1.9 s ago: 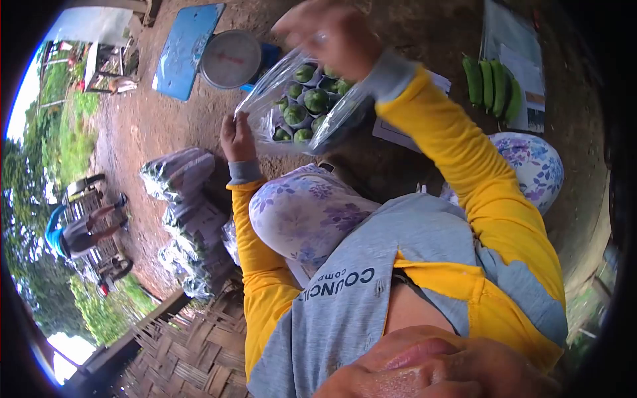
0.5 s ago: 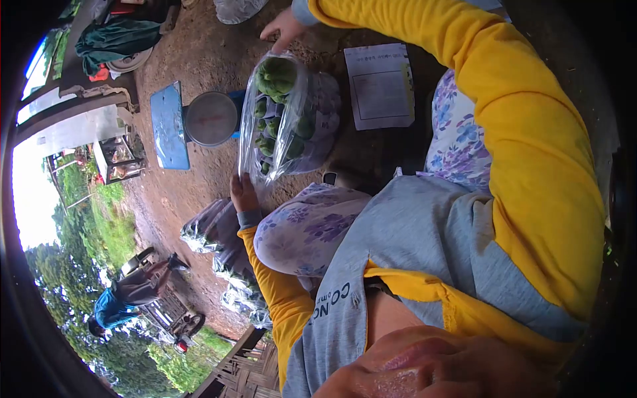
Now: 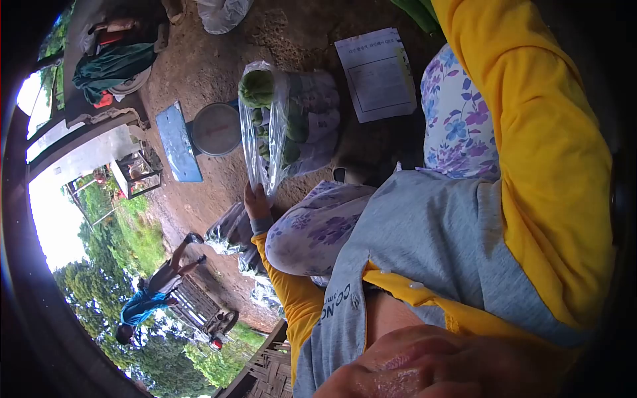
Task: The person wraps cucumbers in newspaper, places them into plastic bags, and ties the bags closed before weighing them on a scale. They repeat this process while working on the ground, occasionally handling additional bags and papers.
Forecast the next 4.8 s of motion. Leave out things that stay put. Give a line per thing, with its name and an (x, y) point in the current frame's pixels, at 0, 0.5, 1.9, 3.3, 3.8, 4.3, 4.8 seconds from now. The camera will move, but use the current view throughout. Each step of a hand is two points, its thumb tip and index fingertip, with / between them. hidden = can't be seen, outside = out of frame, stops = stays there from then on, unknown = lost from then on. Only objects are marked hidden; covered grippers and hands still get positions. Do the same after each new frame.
clear plastic bag of wrapped cucumbers: (286, 125) (287, 125) (265, 171) (273, 139) (289, 127) stops
large green gourd wrapped in newspaper: (261, 88) (261, 88) (258, 126) outside outside outside outside

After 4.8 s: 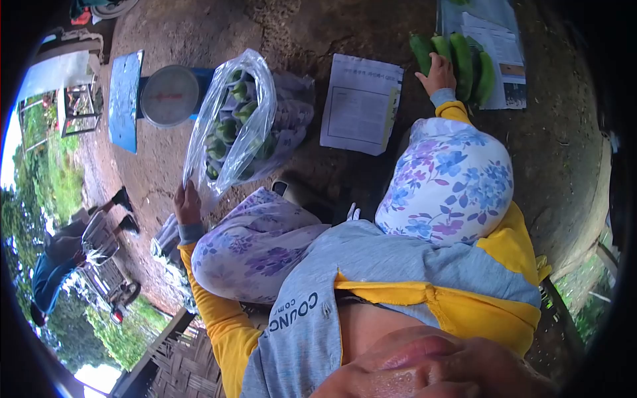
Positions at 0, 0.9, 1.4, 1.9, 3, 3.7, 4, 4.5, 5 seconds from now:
clear plastic bag of wrapped cucumbers: (247, 124) (237, 127) (239, 129) (242, 121) (239, 120) (222, 85) (212, 18) (281, 30) (292, 48)
green cucumber: (422, 56) (372, 100) stops
left hand: (188, 182)/(193, 184) (180, 180)/(187, 170) (187, 180)/(193, 172) (174, 168)/(179, 164) (177, 162)/(181, 157) (126, 117)/(133, 113) (123, 64)/(129, 57) (271, 66)/(276, 68) (285, 100)/(272, 94)
right hand: (422, 70)/(433, 53) (244, 78)/(264, 54) (355, 86)/(358, 72) (389, 83)/(392, 64) (313, 30)/(313, 14) outside outside outside (379, 110)/(376, 84)

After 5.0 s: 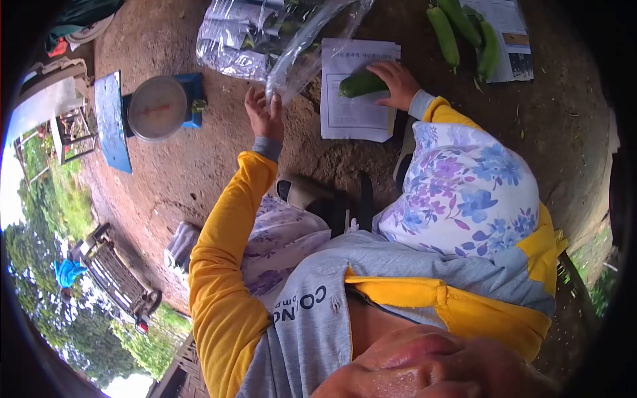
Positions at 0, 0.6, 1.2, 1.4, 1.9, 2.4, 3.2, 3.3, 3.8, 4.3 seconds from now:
clear plastic bag of wrapped cucumbers: (274, 38) (268, 53) (268, 53) (268, 53) (268, 53) (268, 53) (268, 53) (268, 53) (268, 53) (272, 24)
green cucumber: (366, 83) (375, 74) (357, 107) (356, 108) (355, 104) (355, 104) (374, 88) (394, 81) (381, 92) (398, 47)
printed paper sheet with boxed text: (359, 91) (358, 89) (357, 83) (357, 82) (350, 80) (354, 83) (374, 89) (394, 83) (380, 94) (396, 50)
left hand: (273, 96)/(258, 92) (336, 129)/(320, 130) (339, 121)/(333, 125) (335, 117)/(326, 122) (351, 125)/(335, 101) (337, 98)/(332, 96) (383, 103)/(370, 84) (388, 104)/(382, 75) (369, 85)/(366, 76) outside
right hand: (379, 93)/(371, 65) (391, 80)/(379, 59) (379, 132)/(373, 119) (380, 126)/(380, 121) (376, 112)/(387, 104) (362, 106)/(362, 98) (389, 79)/(392, 65) (406, 60)/(418, 37) (394, 106)/(383, 73) (405, 65)/(397, 37)

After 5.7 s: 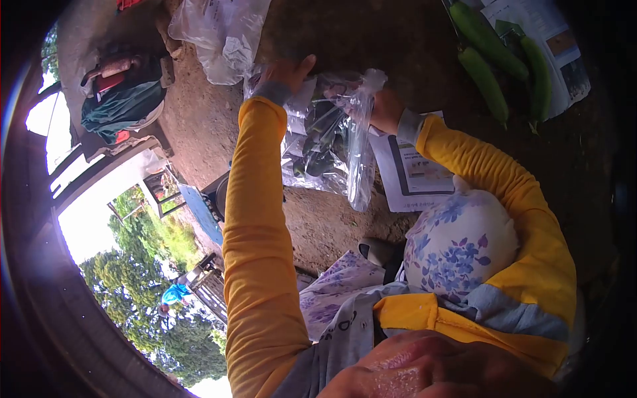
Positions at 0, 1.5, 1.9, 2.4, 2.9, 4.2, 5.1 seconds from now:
clear plastic bag of wrapped cucumbers: (318, 134) (309, 127) (317, 126) (331, 127) (327, 126) (317, 130) (308, 116)
green cucumber: (350, 99) (353, 91) (345, 81) (346, 83) (345, 84) (340, 80) hidden
printed paper sheet with boxed text: (350, 99) (353, 91) (345, 81) (346, 83) (345, 84) (340, 80) hidden
left hand: (312, 58)/(298, 72) (355, 49)/(346, 52) (249, 62)/(243, 64) (253, 65)/(249, 69) (242, 63)/(246, 70) (320, 67)/(315, 44) (367, 55)/(368, 48)
right hand: (354, 112)/(356, 93) (353, 89)/(346, 78) (362, 86)/(353, 74) (382, 83)/(367, 77) (384, 81)/(368, 79) (351, 80)/(342, 71) (339, 89)/(332, 72)

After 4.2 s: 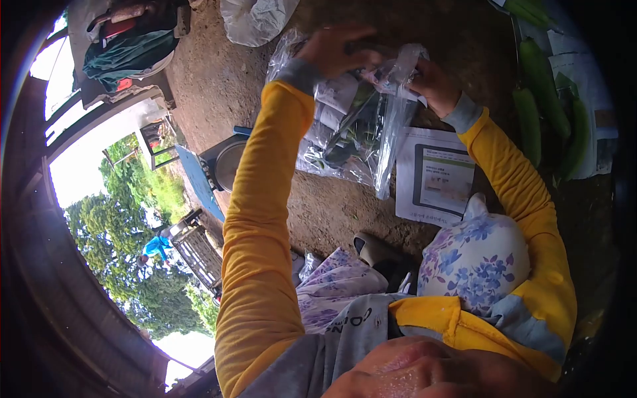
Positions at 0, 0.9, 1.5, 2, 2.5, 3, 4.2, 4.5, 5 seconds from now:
clear plastic bag of wrapped cucumbers: (343, 119) (336, 101) (352, 122) stops
green cucumber: (527, 126) (527, 126) (527, 126) (452, 178) (421, 196) (403, 226) (409, 205) (412, 185) (447, 197)
newspaper sheet with dark-framed advert: (437, 179) (437, 179) (437, 179) (437, 179) (439, 178) (424, 185) (425, 182) (426, 167) (453, 178)
left hand: (374, 58)/(373, 30) (432, 65)/(435, 56) (425, 204)/(429, 198) (413, 225)/(401, 202) (406, 206)/(388, 193) (400, 219)/(396, 228) (407, 190)/(399, 177) (401, 187)/(398, 187) (448, 185)/(449, 175)
right hand: (403, 82)/(394, 69) (383, 85)/(380, 65) (505, 133)/(512, 118) (461, 195)/(472, 177) (439, 203)/(433, 185) (426, 235)/(414, 225) (426, 222)/(419, 217) (433, 197)/(425, 180) (459, 219)/(467, 186)

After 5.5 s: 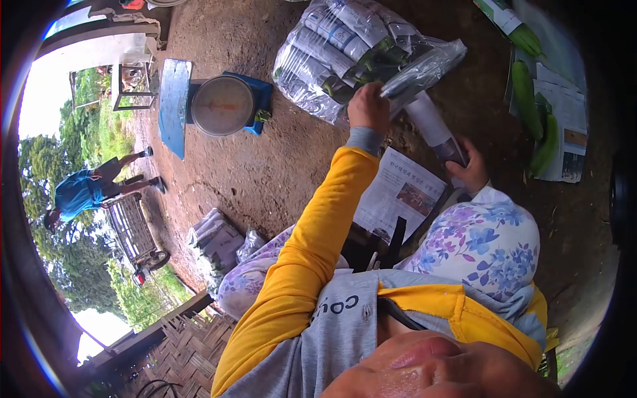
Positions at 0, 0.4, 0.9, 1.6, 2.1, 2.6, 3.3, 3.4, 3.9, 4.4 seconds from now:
clear plastic bag of wrapped cucumbers: (356, 58) (351, 58) (361, 63) (348, 87) (348, 87) (348, 87) (348, 87) (348, 87) (348, 87) (351, 60)
green cucumber: (438, 134) (380, 79) hidden hidden hidden hidden hidden hidden hidden hidden
green cucumber: (527, 99) (527, 99) (527, 99) (516, 117) (500, 132) (421, 156) (427, 156) (432, 148) (438, 158) (433, 145)
newspaper sheet with dark-framed advert: (436, 131) (379, 79) hidden hidden hidden hidden hidden hidden hidden hidden
newspaper sheet with headline and photo: (399, 197) (399, 197) (399, 197) (406, 204) (425, 178) (442, 153) (443, 142) (445, 137) (442, 159) (437, 145)
left hand: (385, 98)/(375, 80) (350, 72)/(353, 64) (386, 113)/(375, 93) (386, 197)/(373, 185) (401, 168)/(393, 163) (411, 173)/(407, 164) (409, 159)/(413, 162) (407, 161)/(411, 163) (442, 151)/(440, 139) (383, 116)/(353, 94)
right hand: (451, 164)/(453, 136) (378, 83)/(373, 58) (364, 62)/(362, 39) (508, 125)/(527, 105) (491, 147)/(508, 132) (433, 170)/(437, 145) (435, 178)/(432, 165) (437, 165)/(434, 149) (453, 168)/(470, 142) (448, 158)/(450, 134)

